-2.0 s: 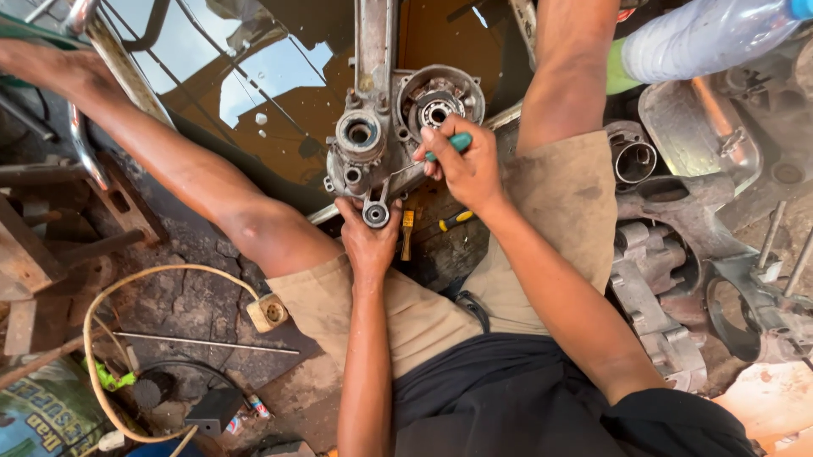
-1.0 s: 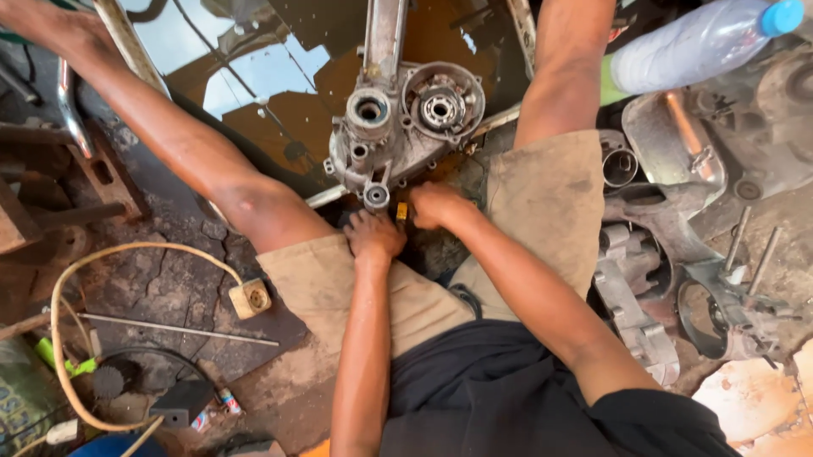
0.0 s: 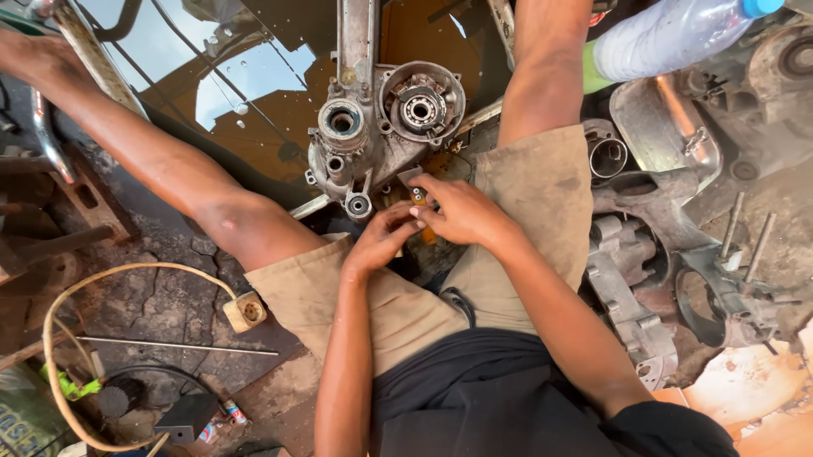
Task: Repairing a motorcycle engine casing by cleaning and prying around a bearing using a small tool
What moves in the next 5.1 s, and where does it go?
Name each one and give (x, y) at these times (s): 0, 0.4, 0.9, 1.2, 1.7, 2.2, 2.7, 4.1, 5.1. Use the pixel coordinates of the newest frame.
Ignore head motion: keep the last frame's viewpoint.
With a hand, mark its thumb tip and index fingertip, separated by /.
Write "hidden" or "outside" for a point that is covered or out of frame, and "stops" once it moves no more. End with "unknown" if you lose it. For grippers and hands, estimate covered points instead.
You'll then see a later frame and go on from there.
yellow-handled metal scraper: (420, 198) (429, 191) (454, 135) (449, 121) (443, 110) (442, 112) (442, 106) (443, 119) (440, 110)
left hand: (424, 224)/(432, 214) (399, 218)/(426, 184) (393, 212)/(419, 177) (290, 226)/(350, 170) (282, 235)/(314, 165) (264, 213)/(312, 162) (264, 224)/(311, 163) (258, 227)/(303, 183) (258, 211)/(301, 182)
right hand: (419, 211)/(409, 183) (428, 209)/(418, 172) (459, 150)/(454, 125) (450, 132)/(448, 119) (434, 128)/(437, 118) (446, 120)/(443, 109) (443, 116)/(439, 105) (444, 122)/(444, 110) (437, 119)/(435, 107)

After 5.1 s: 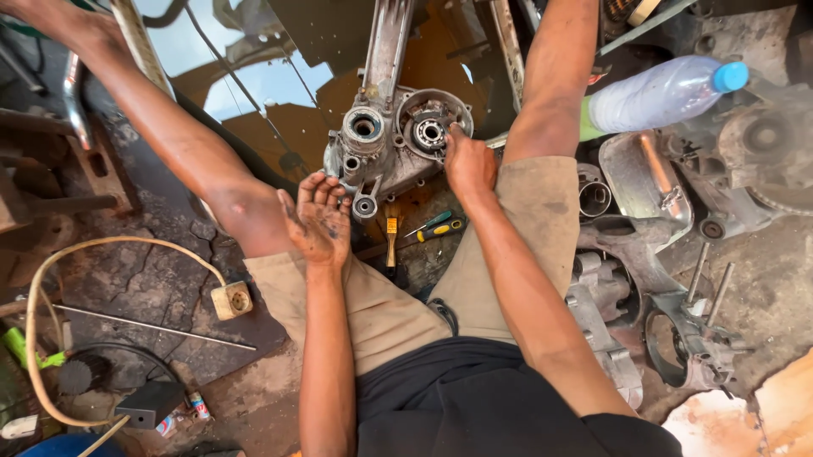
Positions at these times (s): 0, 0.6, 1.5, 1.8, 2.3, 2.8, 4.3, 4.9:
yellow-handled metal scraper: (451, 132) (448, 129) (452, 125) (451, 120) (452, 119) (449, 113) (449, 129) (439, 126)
left hand: (277, 193)/(319, 174) (306, 185)/(333, 175) (307, 179)/(335, 170) (308, 179)/(334, 169) (308, 179)/(335, 169) (307, 179)/(334, 170) (321, 178)/(341, 179) (320, 179)/(341, 183)
right hand: (447, 139)/(446, 130) (451, 135)/(450, 126) (453, 136)/(454, 127) (450, 131)/(451, 122) (449, 132)/(450, 122) (450, 121)/(450, 114) (449, 144)/(450, 125) (441, 146)/(440, 128)

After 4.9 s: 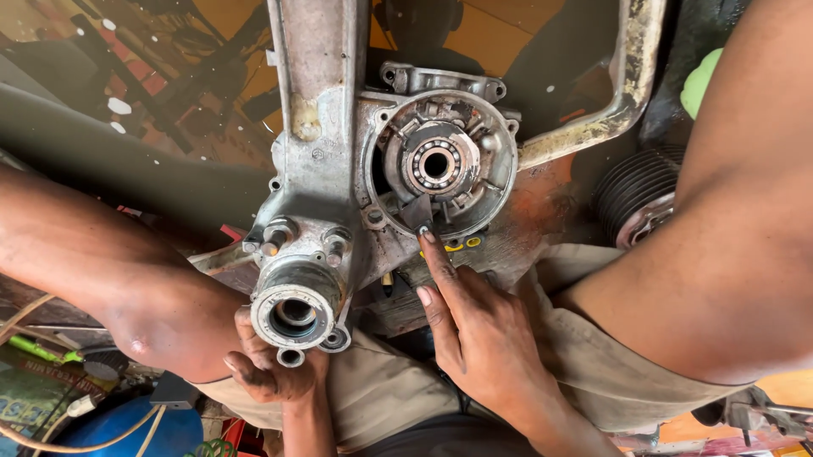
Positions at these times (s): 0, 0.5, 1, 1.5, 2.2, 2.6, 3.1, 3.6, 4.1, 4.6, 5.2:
yellow-handled metal scraper: (426, 232) (420, 239) (416, 239) (418, 236) (421, 233) (420, 234) (419, 234) (433, 206) (437, 200) (438, 188) (453, 195)
left hand: (227, 359)/(269, 326) (223, 356)/(259, 315) (220, 356)/(258, 314) (221, 357)/(260, 315) (221, 356)/(264, 318) (220, 354)/(262, 311) (219, 354)/(261, 314) (218, 355)/(262, 317) (214, 357)/(261, 317) (216, 353)/(258, 309) (216, 353)/(261, 314)
right hand: (426, 296)/(426, 237) (407, 301)/(406, 241) (395, 304)/(393, 248) (396, 304)/(392, 248) (394, 301)/(390, 253) (387, 304)/(388, 260) (385, 302)/(387, 267) (415, 266)/(408, 251) (424, 258)/(410, 249) (428, 236)/(413, 234) (466, 225)/(450, 181)

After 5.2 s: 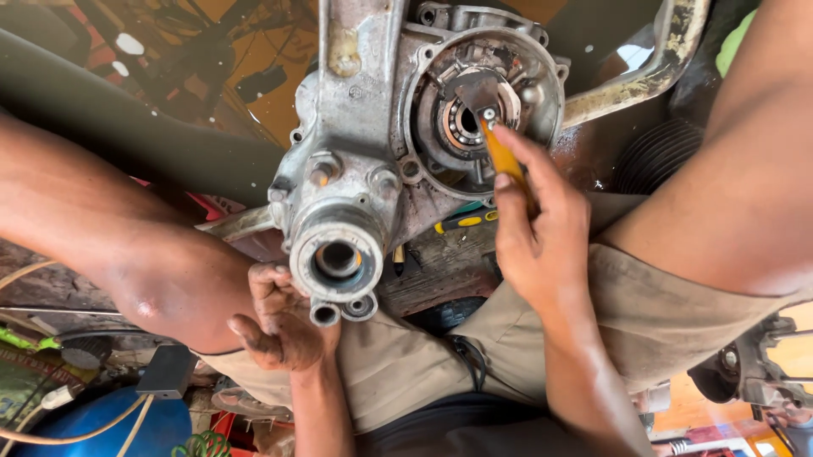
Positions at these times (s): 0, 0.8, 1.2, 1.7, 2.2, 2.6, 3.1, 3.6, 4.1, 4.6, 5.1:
yellow-handled metal scraper: (499, 147) (514, 146) (509, 98) (510, 115) (507, 129) (502, 117) (502, 114) (499, 111) (492, 127) (489, 111) (489, 117)
left hand: (232, 321)/(281, 281) (240, 312)/(287, 269) (240, 307)/(283, 266) (236, 310)/(282, 267) (239, 309)/(280, 268) (243, 308)/(281, 267) (246, 332)/(285, 302) (243, 312)/(281, 268) (244, 315)/(283, 270) (241, 338)/(282, 307) (241, 343)/(280, 309)
right hand: (511, 180)/(497, 132) (542, 187)/(518, 158) (526, 142)/(503, 110) (522, 154)/(505, 124) (512, 175)/(507, 129) (503, 164)/(504, 116) (521, 135)/(512, 99) (513, 148)/(494, 120) (496, 167)/(490, 125) (506, 136)/(496, 96) (500, 157)/(499, 136)

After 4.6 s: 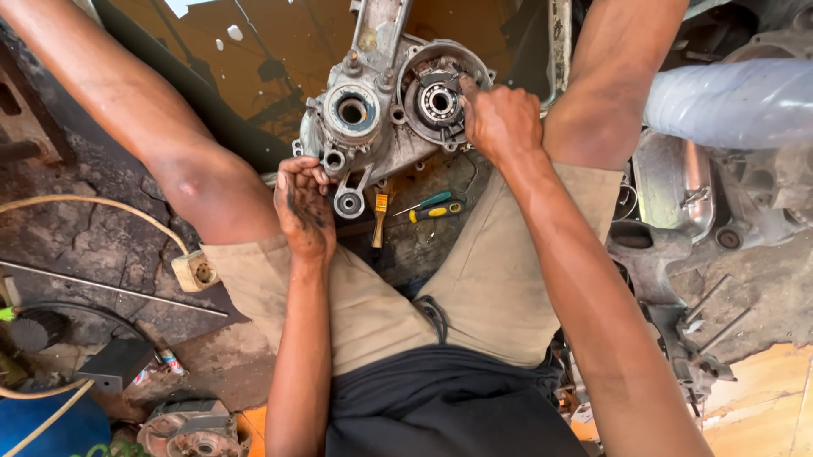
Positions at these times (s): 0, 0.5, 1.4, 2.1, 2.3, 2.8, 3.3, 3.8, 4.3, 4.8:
right hand: (470, 96)/(464, 79) (467, 110)/(466, 106) (464, 100)/(461, 80) (459, 95)/(459, 75) (466, 110)/(462, 100) (457, 98)/(468, 96) (458, 92)/(461, 68) (468, 87)/(457, 65) (461, 97)/(459, 66) (476, 94)/(465, 88)

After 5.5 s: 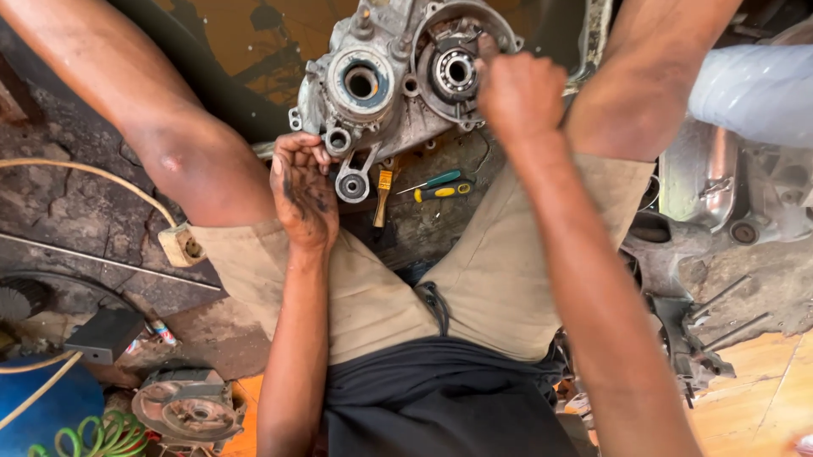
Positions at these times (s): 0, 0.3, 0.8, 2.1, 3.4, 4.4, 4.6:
yellow-handled metal scraper: (480, 47) (481, 43) (479, 36) outside (473, 68) (465, 59) (463, 57)
left hand: (274, 159)/(310, 147) (275, 160)/(311, 147) (273, 159)/(310, 146) (267, 147)/(310, 139) stops
right hand: (479, 65)/(483, 38) (487, 59)/(486, 31) (486, 70)/(481, 52) (542, 12)/(517, 1) (482, 41)/(487, 26) (483, 19)/(485, 25) (489, 20)/(486, 24)

